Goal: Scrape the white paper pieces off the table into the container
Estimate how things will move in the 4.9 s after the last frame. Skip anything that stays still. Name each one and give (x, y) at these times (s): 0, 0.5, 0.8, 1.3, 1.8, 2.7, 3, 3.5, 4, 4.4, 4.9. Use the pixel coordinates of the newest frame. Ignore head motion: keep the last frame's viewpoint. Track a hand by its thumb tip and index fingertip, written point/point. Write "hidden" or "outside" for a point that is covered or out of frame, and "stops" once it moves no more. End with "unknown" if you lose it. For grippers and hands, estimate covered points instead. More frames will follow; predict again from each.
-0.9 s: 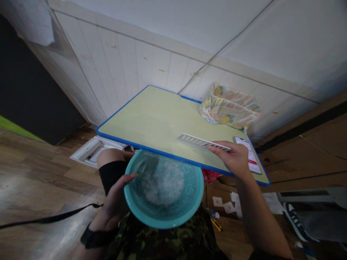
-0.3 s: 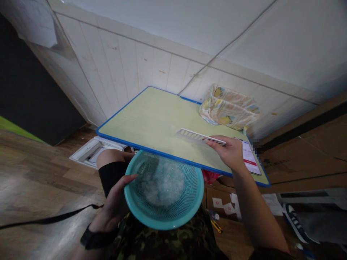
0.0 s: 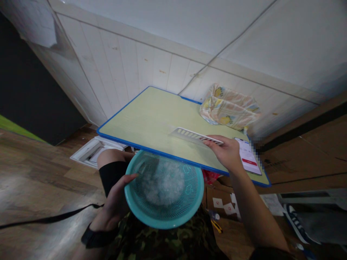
white slotted plastic scraper: (197, 136) (196, 152) (197, 148) (197, 141) (193, 149) (197, 130) (200, 135) (197, 134) (206, 132) (204, 141) (202, 151)
right hand: (205, 142)/(203, 140) (204, 156)/(203, 153) (205, 153)/(202, 150) (205, 147)/(203, 144) (202, 154)/(199, 150) (205, 135)/(204, 132) (209, 140)/(208, 136) (204, 138)/(203, 135) (213, 137)/(212, 134) (211, 147)/(210, 143) (210, 156)/(207, 152)

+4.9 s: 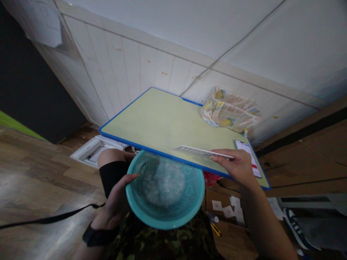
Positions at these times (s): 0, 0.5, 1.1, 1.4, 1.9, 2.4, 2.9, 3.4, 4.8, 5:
white slotted plastic scraper: (204, 152) (198, 144) (198, 147) (196, 152) (199, 141) (194, 147) (195, 137) (195, 142) (181, 120) (185, 125)
right hand: (211, 158)/(209, 154) (206, 150)/(204, 146) (204, 152)/(203, 149) (204, 157)/(201, 153) (206, 146)/(206, 142) (201, 152)/(199, 149) (202, 142)/(202, 139) (202, 147)/(200, 144) (186, 124)/(186, 121) (192, 128)/(191, 125)

